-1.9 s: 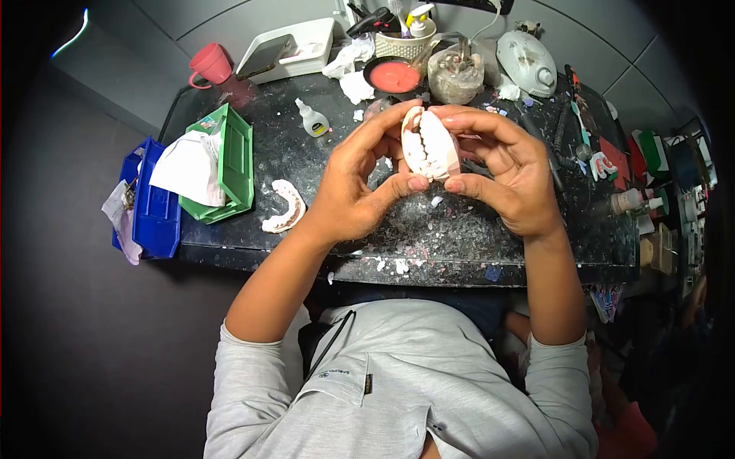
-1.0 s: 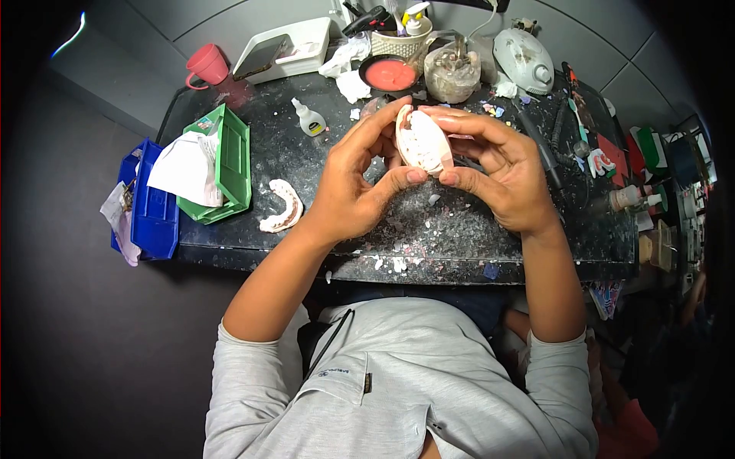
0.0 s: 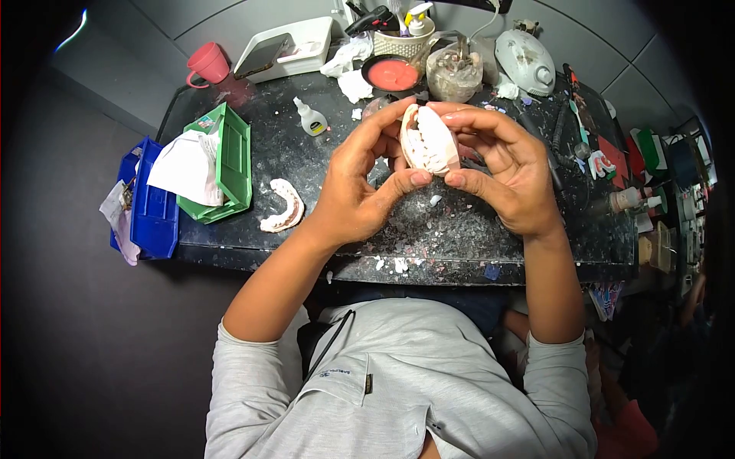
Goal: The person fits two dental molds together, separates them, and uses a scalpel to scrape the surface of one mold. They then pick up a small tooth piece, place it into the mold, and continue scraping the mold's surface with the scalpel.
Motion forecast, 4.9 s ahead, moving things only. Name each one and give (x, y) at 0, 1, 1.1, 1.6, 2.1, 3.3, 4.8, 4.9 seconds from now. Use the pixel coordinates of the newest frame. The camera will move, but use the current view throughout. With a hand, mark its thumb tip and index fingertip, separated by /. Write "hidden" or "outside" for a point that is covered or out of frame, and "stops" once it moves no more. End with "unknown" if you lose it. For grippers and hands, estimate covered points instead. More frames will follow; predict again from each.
horseshoe-shaped lower dental mold: (411, 142) (412, 150) (410, 150) (410, 150) (407, 148) (408, 149) (419, 161) (419, 162)
left hand: (430, 176)/(412, 104) (428, 181)/(415, 105) (427, 182)/(416, 106) (425, 181)/(413, 103) (422, 173)/(407, 103) (423, 179)/(410, 107) (431, 174)/(415, 134) (430, 174)/(414, 135)
right hand: (452, 177)/(449, 120) (456, 184)/(453, 115) (452, 184)/(449, 119) (449, 185)/(442, 127) (445, 181)/(438, 129) (446, 185)/(439, 134) (432, 177)/(427, 136) (433, 178)/(425, 137)

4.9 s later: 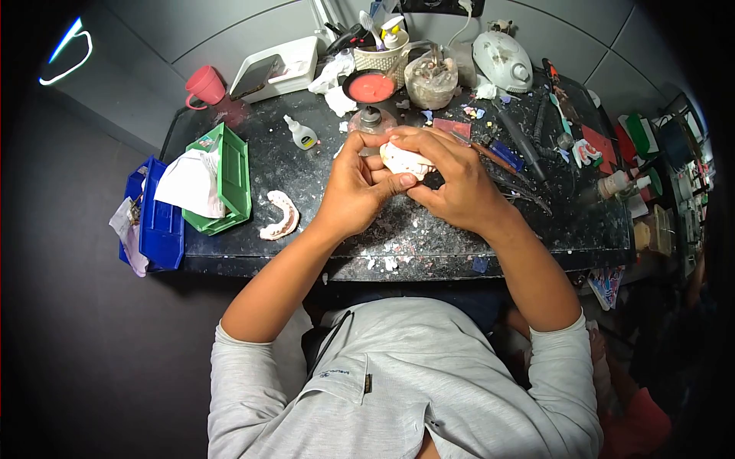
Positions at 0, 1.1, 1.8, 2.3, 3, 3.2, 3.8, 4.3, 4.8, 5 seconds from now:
white upper dental mold with full palate: (412, 155) (443, 185) (452, 207) (444, 189) (423, 156) (438, 139) (458, 135) (445, 142) (420, 151) (421, 148)
horseshoe-shaped lower dental mold: (399, 165) (416, 202) (427, 226) (418, 207) (411, 172) (426, 151) (451, 149) (436, 158) (397, 161) (397, 158)
left hand: (409, 175)/(393, 142) (408, 195)/(396, 150) (413, 221)/(400, 168) (411, 223)/(400, 179) (388, 147)/(409, 165) (379, 136)/(402, 160) (361, 125)/(386, 153) (382, 139)/(391, 155) (397, 160)/(404, 129) (400, 169)/(398, 132)
right hand: (412, 179)/(400, 142) (427, 219)/(440, 173) (439, 259)/(457, 195) (428, 232)/(445, 174) (411, 175)/(415, 144) (424, 154)/(428, 127) (446, 157)/(445, 127) (439, 163)/(431, 133) (413, 171)/(409, 155) (412, 171)/(424, 149)

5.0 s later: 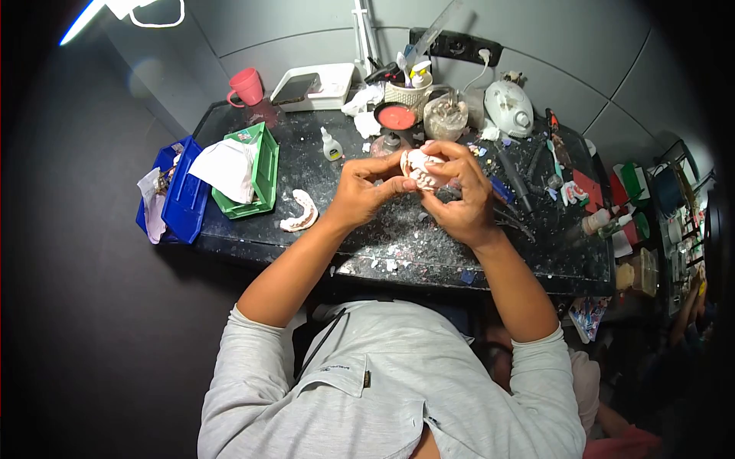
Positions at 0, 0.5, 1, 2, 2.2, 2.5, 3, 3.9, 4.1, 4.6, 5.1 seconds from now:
white upper dental mold with full palate: (431, 168) (420, 171) (431, 173) (417, 160) (402, 159) (387, 159) (394, 176) stops
horseshoe-shaped lower dental mold: (411, 172) (403, 171) (374, 166) (402, 219) stops
metal scalpel: hidden hidden hidden hidden (492, 248) (492, 248) (491, 224) (487, 170) (476, 172) (466, 187) (456, 215)
left hand: (411, 183)/(414, 155) (401, 169)/(407, 157) (374, 151)/(393, 153) (409, 169)/(415, 153) (382, 156)/(402, 152) (371, 146)/(391, 153) (396, 166)/(408, 164) (417, 191)/(415, 173) (419, 192)/(413, 178) stops
right hand: (421, 186)/(433, 167) (407, 201)/(423, 159) (431, 192)/(436, 149) (430, 162)/(422, 149) (485, 212)/(487, 192) (511, 261)/(513, 252) (514, 255)/(514, 250) (489, 176)/(478, 169) (476, 175)/(469, 164) (465, 180)/(453, 170) (435, 209)/(433, 191)

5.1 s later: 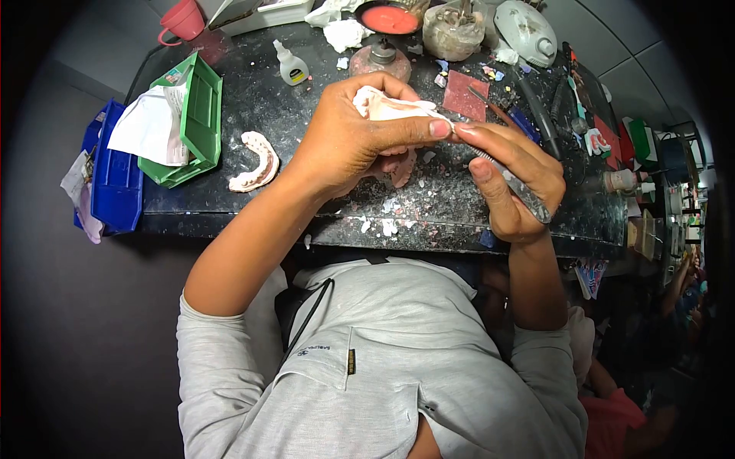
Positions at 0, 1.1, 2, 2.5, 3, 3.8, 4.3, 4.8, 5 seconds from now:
metal scalpel: (505, 176) (487, 152) stops
left hand: (441, 128)/(420, 111) (436, 131)/(415, 114) (445, 120)/(418, 113) (445, 123)/(415, 113) (443, 115)/(410, 111) (448, 113)/(414, 109) (443, 118)/(416, 112) (447, 111)/(419, 106) (442, 122)/(417, 113)
right hand: (468, 160)/(466, 131) (455, 138)/(453, 129) (458, 128)/(459, 123) (459, 130)/(459, 124) (459, 127)/(462, 121) (460, 125)/(460, 120) (457, 127)/(458, 125) (467, 122)/(466, 120) (459, 130)/(459, 124)

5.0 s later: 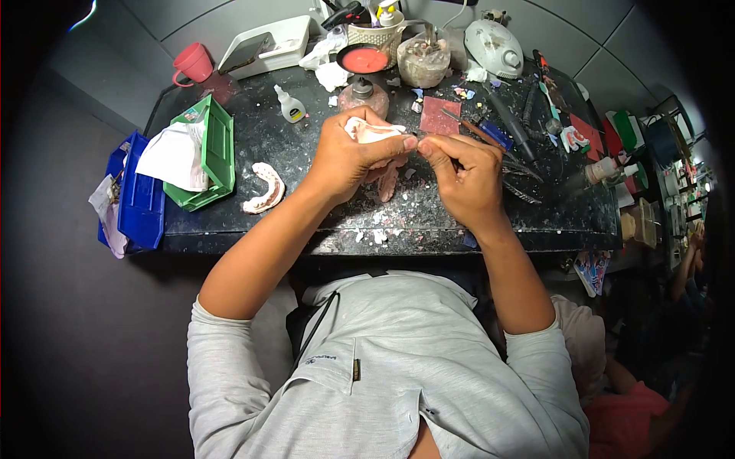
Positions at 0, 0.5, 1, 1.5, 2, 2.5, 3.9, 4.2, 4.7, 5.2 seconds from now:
left hand: (409, 140)/(389, 136) (422, 138)/(397, 135) (401, 139)/(386, 110) (408, 138)/(381, 112) (388, 148)/(370, 115) (386, 154)/(370, 123) stops

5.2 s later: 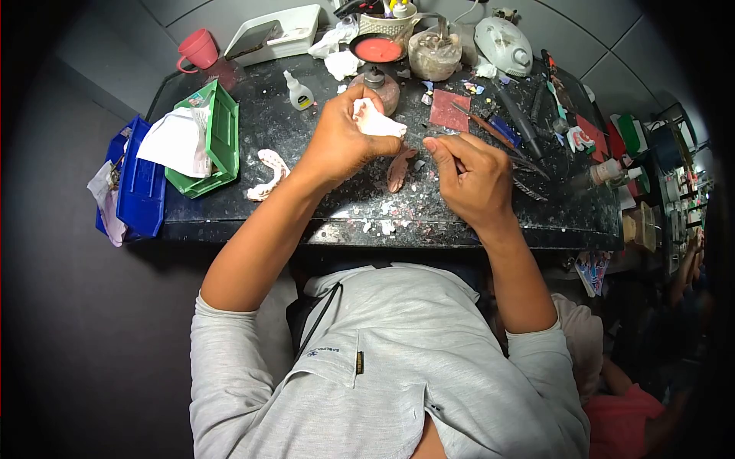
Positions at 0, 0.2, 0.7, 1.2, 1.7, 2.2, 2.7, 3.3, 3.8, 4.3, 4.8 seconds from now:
white upper dental mold with full palate: (376, 119) (376, 120) (377, 118) (380, 119) (365, 109) (368, 119) (367, 115) (381, 125) stops
metal scalpel: (457, 161) (457, 161) (460, 157) (455, 157) (479, 115) (475, 109) (462, 117) (465, 123) stops
left hand: (397, 142)/(380, 114) (398, 143)/(382, 114) (404, 138)/(386, 118) (406, 138)/(386, 118) (402, 135)/(373, 82) (410, 155)/(394, 85) (409, 135)/(381, 80) (360, 82)/(395, 88) (373, 101)/(392, 103) (372, 90)/(384, 99) (372, 92)/(384, 98)
right hand: (431, 144)/(437, 146) (430, 144)/(438, 146) (433, 137)/(442, 139) (431, 137)/(437, 142) (482, 113)/(477, 93) (542, 117)/(498, 79) (482, 119)/(441, 100) (466, 116)/(435, 106) (458, 122)/(431, 117) (465, 119)/(438, 114) (464, 120)/(436, 113)

